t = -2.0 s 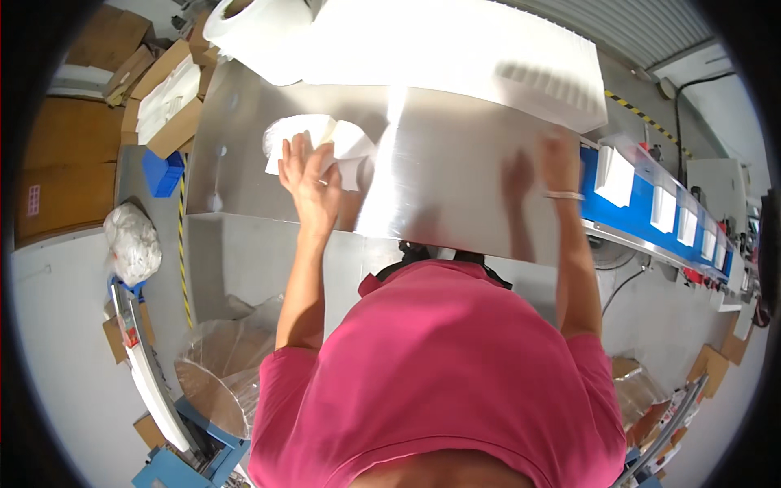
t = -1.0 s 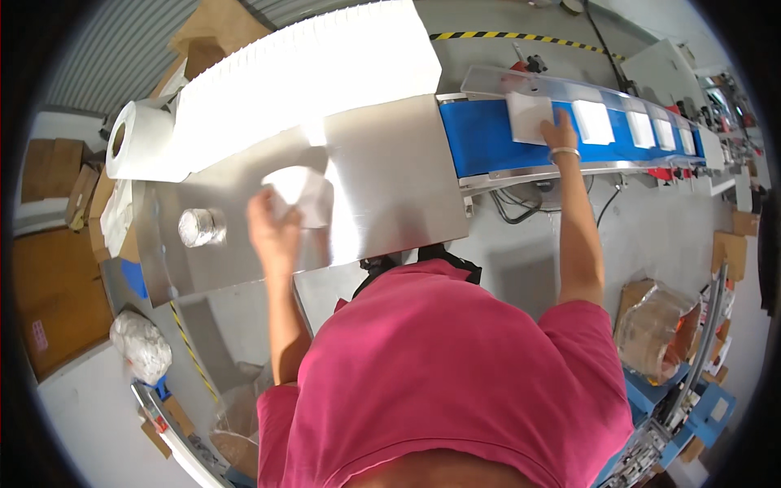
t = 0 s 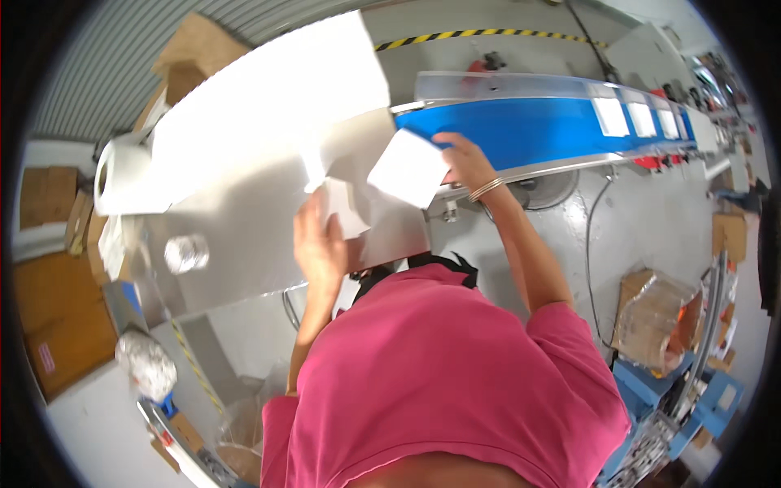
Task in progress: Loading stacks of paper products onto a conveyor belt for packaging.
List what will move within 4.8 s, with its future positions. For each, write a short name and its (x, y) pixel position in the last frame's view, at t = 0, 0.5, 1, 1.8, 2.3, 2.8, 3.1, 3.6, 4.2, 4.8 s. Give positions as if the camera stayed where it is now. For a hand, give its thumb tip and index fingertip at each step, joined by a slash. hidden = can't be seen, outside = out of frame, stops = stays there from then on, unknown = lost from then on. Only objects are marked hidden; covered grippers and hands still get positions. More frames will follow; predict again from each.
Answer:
red and white patterned can: hidden hidden hidden (155, 422) (155, 422) (157, 417) (156, 420) (155, 420) (183, 454) (183, 455)
small white napkin stack: (409, 168) (593, 117) (593, 117) hidden hidden hidden hidden hidden hidden hidden
small white napkin stack: (345, 205) (381, 180) (517, 112) hidden hidden hidden hidden hidden hidden hidden
left hand: (338, 218)/(319, 195) (373, 203)/(373, 166) (396, 210)/(400, 181) (179, 371)/(173, 370) (162, 414)/(167, 430) (157, 403)/(170, 426) (155, 410)/(168, 424) (156, 412)/(164, 419) (184, 448)/(192, 454) (176, 443)/(183, 443)
right hand: (447, 152)/(440, 141) (484, 141)/(476, 156) (534, 125)/(535, 120) (150, 333)/(140, 322) (130, 352)/(129, 351) (139, 398)/(141, 401) (154, 427)/(156, 430) (198, 455)/(198, 466) (192, 456)/(196, 467) (179, 458)/(183, 464)

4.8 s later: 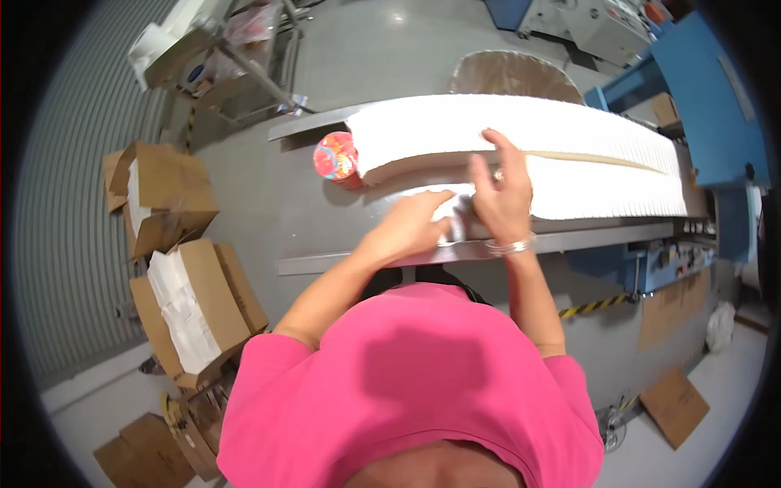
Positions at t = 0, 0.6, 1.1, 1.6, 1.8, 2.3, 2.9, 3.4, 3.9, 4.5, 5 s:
long row of folded white napkins: (451, 126) (460, 125) (481, 128) (481, 126) (482, 124) (475, 124) (413, 126) (390, 136) (358, 143) (232, 189) (245, 97)
left hand: (444, 213)/(442, 185) (335, 170)/(345, 168) (385, 114)/(381, 117) (366, 117)/(362, 122) (367, 118)/(365, 123) (360, 122)/(359, 125) (315, 140)/(315, 130) (311, 145)/(312, 139) (277, 173)/(275, 157) (171, 241)/(166, 222) (180, 127)/(184, 113)
right hand: (476, 166)/(487, 139) (363, 174)/(352, 154) (596, 136)/(600, 129) (603, 126)/(601, 126) (605, 126)/(603, 125) (588, 127)/(590, 130) (510, 125)/(531, 132) (478, 121)/(500, 136) (444, 128)/(455, 127) (271, 174)/(324, 141) (311, 78)/(340, 57)

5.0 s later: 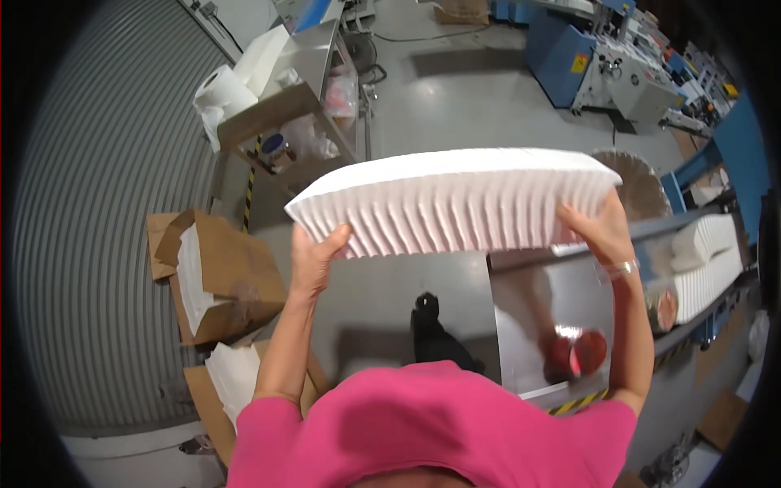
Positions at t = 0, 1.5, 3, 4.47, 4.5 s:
long row of folded white napkins: (454, 205) (306, 48) (302, 31) stops
left hand: (346, 226)/(331, 201) (293, 55)/(283, 68) (315, 24)/(306, 26) (322, 28)/(311, 29) (322, 26)/(311, 28)
right hand: (562, 207)/(574, 184) (320, 28)/(324, 28) (305, 28)/(305, 36) (306, 33)/(305, 40) (309, 34)/(305, 42)

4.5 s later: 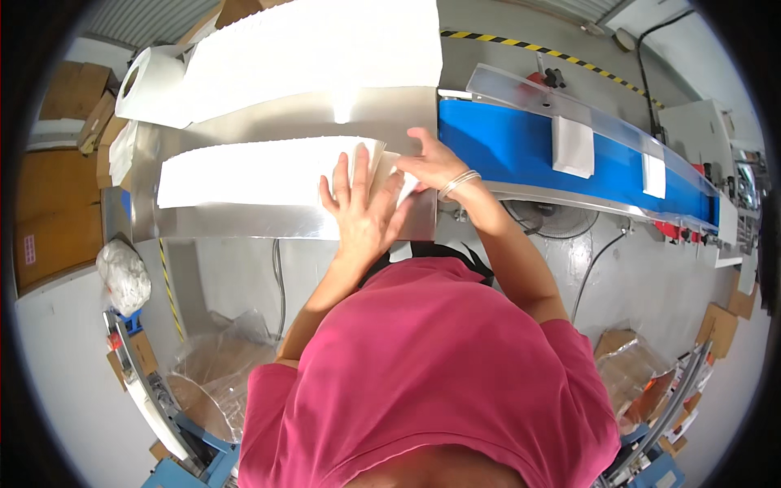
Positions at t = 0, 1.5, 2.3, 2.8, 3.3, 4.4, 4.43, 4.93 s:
long row of folded white napkins: (271, 173) (251, 176) (248, 176) (239, 175) (232, 178) (228, 178) stops
small white napkin stack: (397, 174) (656, 176) (656, 176) hidden hidden hidden hidden hidden
small white napkin stack: hidden (410, 143) (607, 169) (607, 169) (607, 169) hidden hidden hidden
small white napkin stack: hidden hidden (455, 132) (670, 192) (670, 192) (670, 192) (670, 192) hidden
small white napkin stack: hidden hidden hidden (310, 180) (574, 181) stops
small white napkin stack: hidden hidden hidden hidden (343, 163) (589, 151) stops
small white napkin stack: hidden hidden hidden hidden hidden (485, 120) (492, 119) (560, 141)
left hand: (395, 199)/(382, 169) (341, 189)/(340, 169) (325, 190)/(318, 163) (338, 194)/(336, 172) (323, 193)/(323, 174) (294, 188)/(292, 167) (295, 189)/(293, 169) (293, 186)/(282, 163)
right hand: (406, 153)/(423, 134) (469, 147)/(471, 132) (485, 139)/(493, 120) (371, 155)/(386, 137) (380, 149)/(410, 129) (481, 132)/(504, 116) (483, 127)/(512, 108) (452, 135)/(469, 110)

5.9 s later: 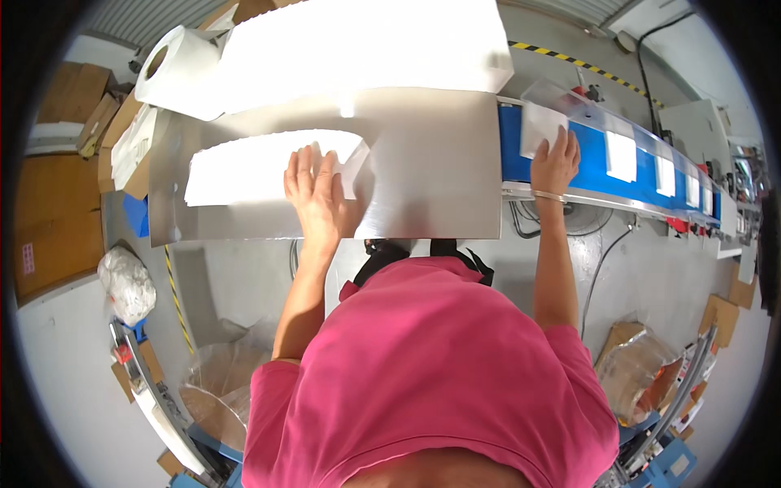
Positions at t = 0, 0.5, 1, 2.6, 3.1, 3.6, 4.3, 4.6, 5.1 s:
long row of folded white napkins: (273, 168) (262, 168) (259, 165) (245, 163) (239, 165) (237, 165) (234, 168) (235, 164) (262, 163)
small white napkin stack: (542, 131) (634, 161) (634, 161) hidden hidden hidden hidden hidden hidden
small white napkin stack: hidden (408, 155) (659, 171) (659, 171) (659, 171) hidden hidden hidden hidden
small white napkin stack: hidden hidden (348, 162) (619, 153) (619, 153) hidden hidden hidden hidden
small white napkin stack: hidden hidden hidden (308, 162) (616, 149) (616, 149) (616, 149) hidden hidden
small white napkin stack: hidden hidden hidden hidden (330, 153) (598, 148) (598, 148) hidden hidden
small white napkin stack: hidden hidden hidden hidden hidden (476, 125) (562, 135) stops
small white napkin stack: hidden hidden hidden hidden hidden hidden (457, 124) (702, 186) (702, 186)
left hand: (331, 178)/(332, 154) (328, 179)/(316, 154) (340, 188)/(345, 170) (324, 182)/(317, 168) (299, 183)/(302, 164) (278, 177)/(271, 154) (265, 182)/(254, 160) (269, 178)/(264, 157) (220, 158)/(227, 151)
right hand: (548, 137)/(562, 123) (438, 152)/(442, 137) (365, 134)/(394, 129) (342, 143)/(361, 131) (463, 129)/(473, 108) (508, 142)/(510, 129) (503, 136)/(505, 132) (440, 120)/(445, 106) (286, 120)/(300, 132)

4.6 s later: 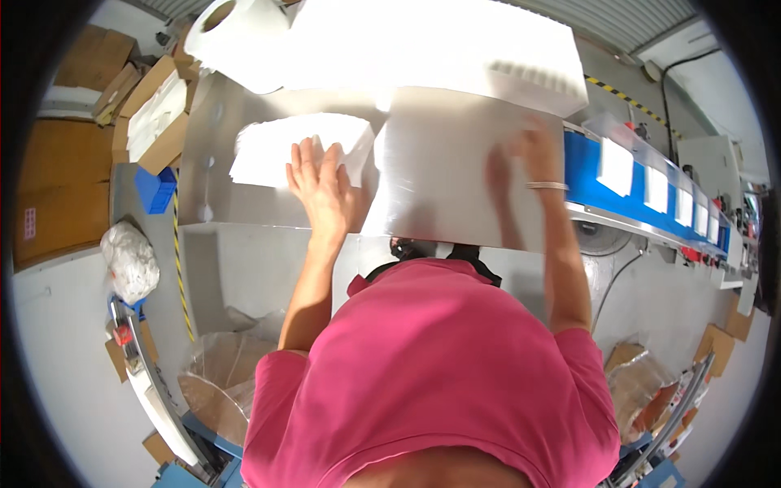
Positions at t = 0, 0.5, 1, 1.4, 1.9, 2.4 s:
long row of folded white napkins: (299, 149) (323, 152) (432, 167) (432, 167) (428, 166) (418, 162)
plastic-wrapped round weight: hidden (273, 133) (377, 147) stops
small white napkin stack: hidden hidden (595, 191) (640, 180) (700, 215) (700, 215)
small white napkin stack: hidden hidden hidden hidden (504, 178) (634, 179)
left hand: (337, 170)/(336, 146) (270, 140)/(277, 133) (504, 188)/(496, 167) (457, 183)/(455, 157) (485, 194)/(473, 162) (469, 197)/(478, 180)
right hand: (513, 137)/(517, 123) (370, 109)/(373, 125) (503, 157)/(490, 149) (628, 188)/(634, 184) (515, 172)/(510, 154) (505, 152)/(513, 148)

